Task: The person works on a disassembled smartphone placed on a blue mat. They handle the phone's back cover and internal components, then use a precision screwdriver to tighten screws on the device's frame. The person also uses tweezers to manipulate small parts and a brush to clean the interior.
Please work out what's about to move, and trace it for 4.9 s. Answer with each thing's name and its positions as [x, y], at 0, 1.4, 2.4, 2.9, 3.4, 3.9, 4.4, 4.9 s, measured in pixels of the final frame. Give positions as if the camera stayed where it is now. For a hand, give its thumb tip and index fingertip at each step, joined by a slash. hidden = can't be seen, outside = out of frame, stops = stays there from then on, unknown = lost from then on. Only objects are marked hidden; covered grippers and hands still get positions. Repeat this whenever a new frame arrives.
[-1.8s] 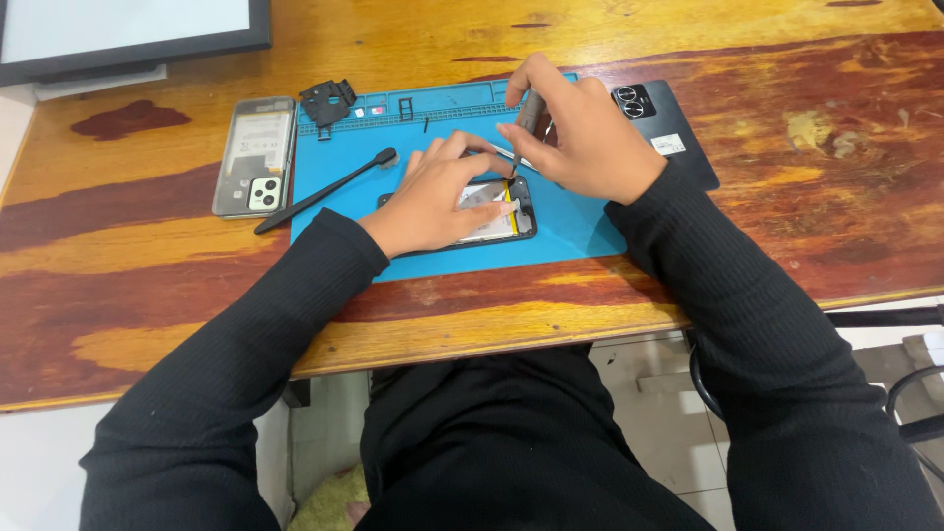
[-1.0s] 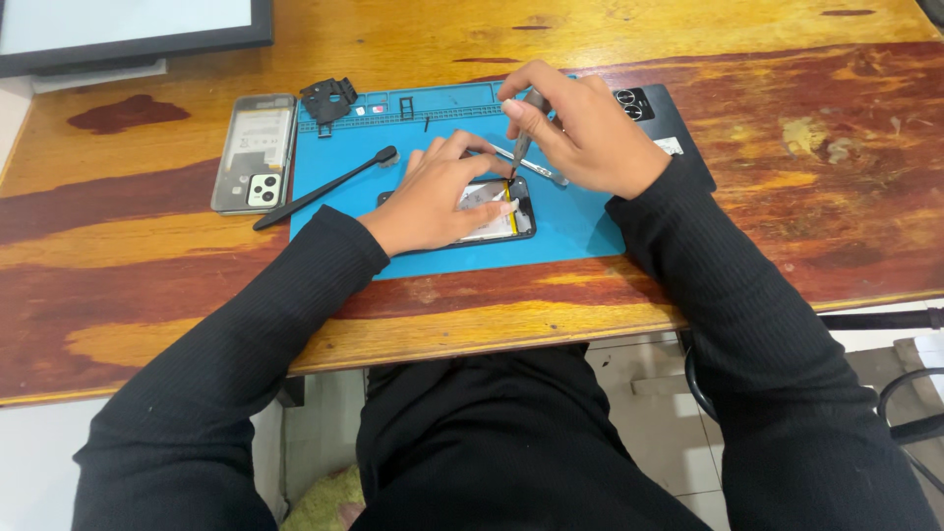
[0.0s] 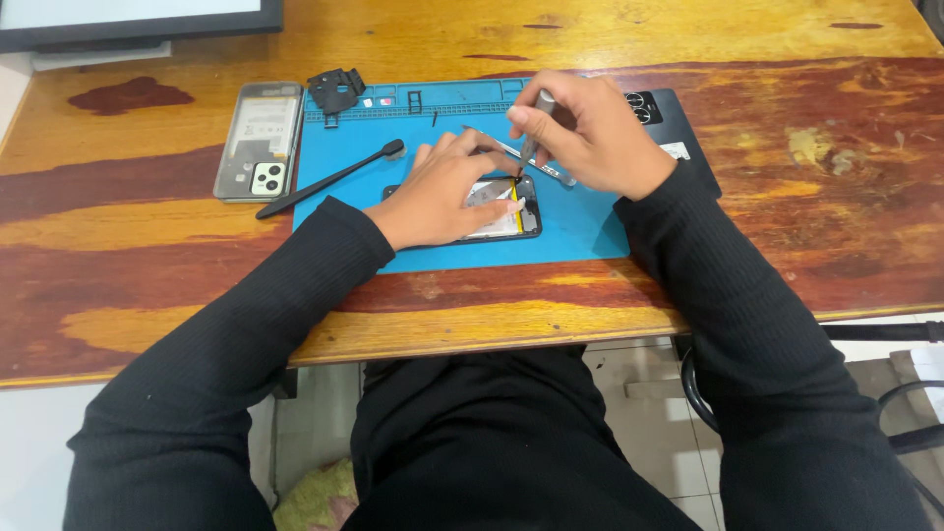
silver precision screwdriver: [534, 130] [539, 130] [541, 128] [551, 118] [560, 107] [558, 107] stops
left hand: [512, 211]/[516, 176] [508, 211]/[510, 177] [511, 202]/[512, 177] [516, 193]/[512, 188] [511, 165]/[499, 162] [502, 146]/[494, 152] [508, 161]/[497, 160] [501, 149]/[498, 153]
right hand: [513, 116]/[518, 122] [525, 112]/[535, 115] [533, 103]/[540, 112] [544, 92]/[552, 102] [557, 79]/[565, 88] stops

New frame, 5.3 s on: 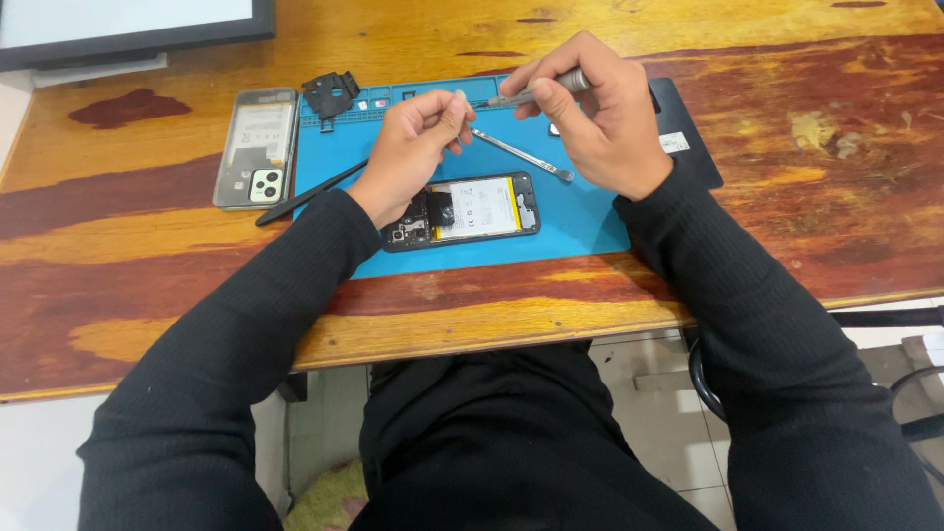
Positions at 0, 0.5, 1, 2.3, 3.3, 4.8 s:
silver precision screwdriver: [529, 93] [528, 94] [529, 99] [532, 126] stops
left hand: [464, 103]/[473, 126] [466, 102]/[477, 128] [469, 107]/[476, 128] [501, 159]/[509, 170] [499, 162]/[505, 169] [495, 159]/[501, 163]
right hand: [536, 83]/[538, 86] [534, 85]/[536, 88] [533, 86]/[536, 89] [511, 109]/[528, 107] [515, 115]/[522, 123] [511, 83]/[516, 93]

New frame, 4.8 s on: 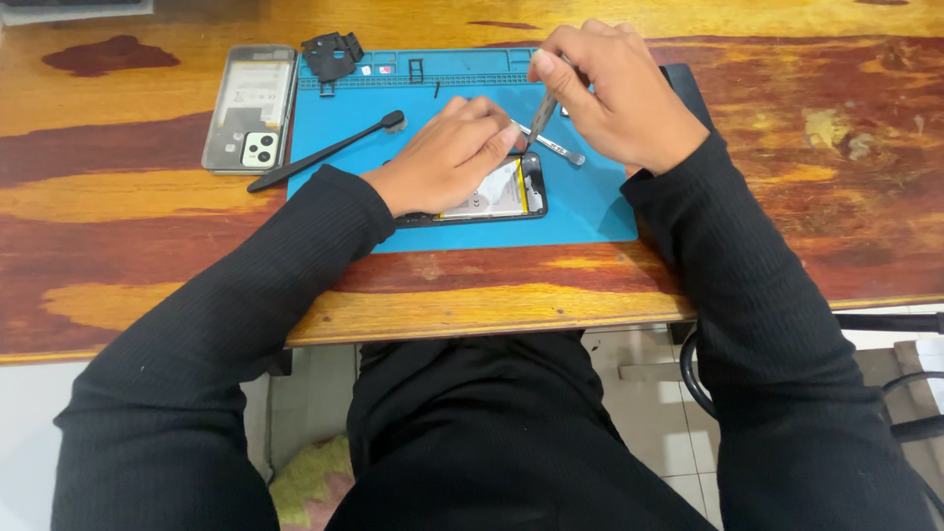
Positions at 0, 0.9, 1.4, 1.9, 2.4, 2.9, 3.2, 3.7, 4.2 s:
silver precision screwdriver: [547, 106] [561, 95] [580, 72] [594, 71] [591, 73] [590, 78] [573, 101] [563, 122] [557, 128]
left hand: [508, 141]/[513, 147] [515, 167]/[517, 151] [519, 164]/[505, 151] [517, 152]/[513, 138] [520, 173]/[517, 158] [521, 180]/[517, 170] [512, 184]/[521, 175] stops
right hand: [534, 61]/[537, 72] [543, 77]/[572, 77] [568, 50]/[586, 52] [604, 44]/[613, 29] [594, 49]/[608, 36] [587, 55]/[602, 45] [557, 88]/[576, 85] [542, 116]/[563, 102] [538, 126]/[557, 109]

